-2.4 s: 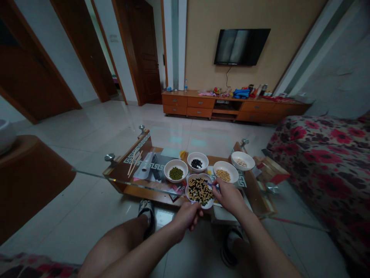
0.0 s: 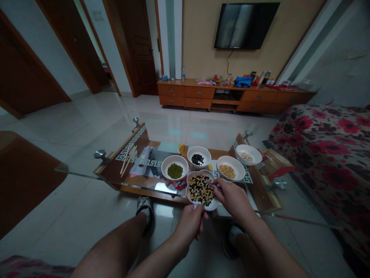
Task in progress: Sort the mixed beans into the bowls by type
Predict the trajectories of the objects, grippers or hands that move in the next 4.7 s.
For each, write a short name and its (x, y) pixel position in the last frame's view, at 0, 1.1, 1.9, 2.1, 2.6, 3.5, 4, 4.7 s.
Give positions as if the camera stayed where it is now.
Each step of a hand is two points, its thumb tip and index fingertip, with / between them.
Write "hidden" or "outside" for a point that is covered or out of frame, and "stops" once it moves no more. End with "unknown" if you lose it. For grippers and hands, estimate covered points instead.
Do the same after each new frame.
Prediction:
purple tweezers: (213, 184) (211, 180) (211, 180) (218, 175) (240, 171) (213, 188) stops
right hand: (215, 186)/(214, 186) (211, 182)/(210, 181) (212, 182)/(211, 181) (220, 179)/(219, 176) (238, 173)/(240, 171) (215, 190)/(212, 188) (217, 189)/(216, 188) (217, 189)/(216, 188)

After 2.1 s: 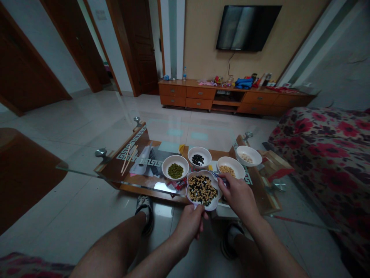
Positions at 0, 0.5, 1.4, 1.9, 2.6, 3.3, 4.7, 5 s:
purple tweezers: (219, 176) (240, 172) (213, 188) (214, 187) (214, 187) (214, 187) (232, 177) (216, 187)
right hand: (220, 179)/(219, 177) (239, 174)/(240, 172) (215, 190)/(212, 189) (217, 189)/(216, 189) (217, 189)/(216, 188) (217, 189)/(215, 188) (231, 178)/(231, 176) (218, 188)/(215, 188)

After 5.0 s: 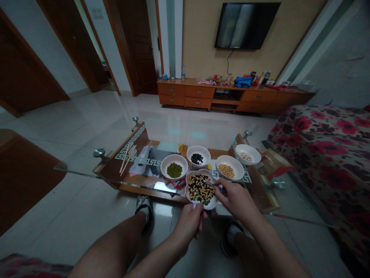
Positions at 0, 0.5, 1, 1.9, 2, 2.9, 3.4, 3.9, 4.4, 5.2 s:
purple tweezers: (214, 186) (206, 193) (205, 193) (205, 193) (205, 193) (206, 186) (197, 174) (192, 172) (202, 182) (200, 193)
flower-shaped handled dish of mixed beans: (201, 188) (200, 188) (200, 188) (201, 188) (200, 188) (200, 188) (198, 190) (193, 189) (199, 189) (201, 186)
right hand: (217, 187)/(214, 186) (209, 195)/(206, 194) (209, 196)/(206, 195) (209, 195)/(205, 194) (209, 196)/(205, 195) (208, 188)/(204, 187) (198, 175)/(195, 173) (194, 174)/(192, 172) (205, 184)/(205, 184) (202, 195)/(201, 195)

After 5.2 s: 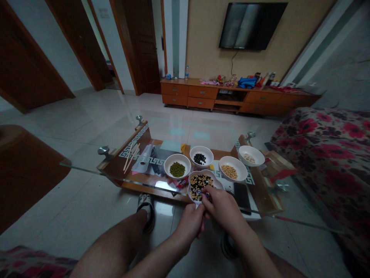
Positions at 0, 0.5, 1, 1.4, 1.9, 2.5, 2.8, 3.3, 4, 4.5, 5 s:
purple tweezers: (202, 193) (202, 193) (203, 193) (218, 182) (247, 174) (221, 184) (221, 195) (216, 187) (216, 191) stops
left hand: (205, 201)/(207, 216) (205, 201)/(208, 217) (204, 202)/(208, 216) (203, 205)/(208, 216) (203, 205)/(208, 217) (201, 200)/(208, 217) (194, 197)/(209, 218) stops
right hand: (205, 195)/(203, 195) (205, 195)/(203, 195) (205, 194)/(203, 194) (219, 184)/(218, 184) (247, 175)/(248, 174) (223, 186)/(221, 186) (221, 194)/(222, 200) (216, 188)/(215, 188) (217, 192)/(217, 193) stops

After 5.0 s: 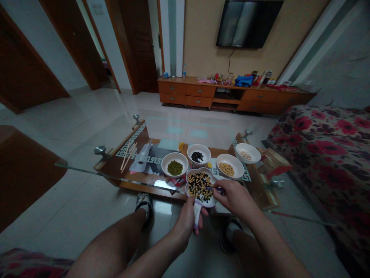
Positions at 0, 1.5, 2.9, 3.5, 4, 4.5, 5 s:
purple tweezers: (214, 188) (220, 181) (208, 188) (206, 188) (208, 182) (192, 169) (200, 171)
right hand: (215, 189)/(214, 190) (220, 182)/(220, 183) (210, 190)/(208, 191) (209, 189)/(207, 190) (210, 183)/(206, 183) (197, 171)/(193, 170) (202, 172)/(200, 170)

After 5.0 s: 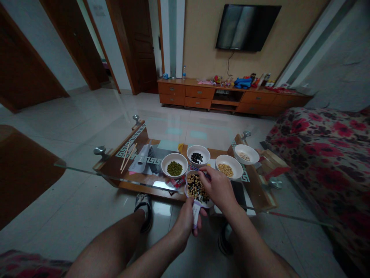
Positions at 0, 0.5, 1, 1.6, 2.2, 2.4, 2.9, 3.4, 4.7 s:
purple tweezers: (199, 171) (208, 185) (205, 189) (205, 189) (205, 189) (205, 189) (202, 182) (192, 173) (202, 190)
right hand: (201, 172)/(199, 171) (210, 187)/(211, 186) (208, 190)/(209, 190) (208, 191)/(209, 191) (208, 191)/(209, 191) (208, 191)/(208, 192) (203, 183)/(203, 184) (192, 174)/(192, 175) (204, 191)/(203, 191)

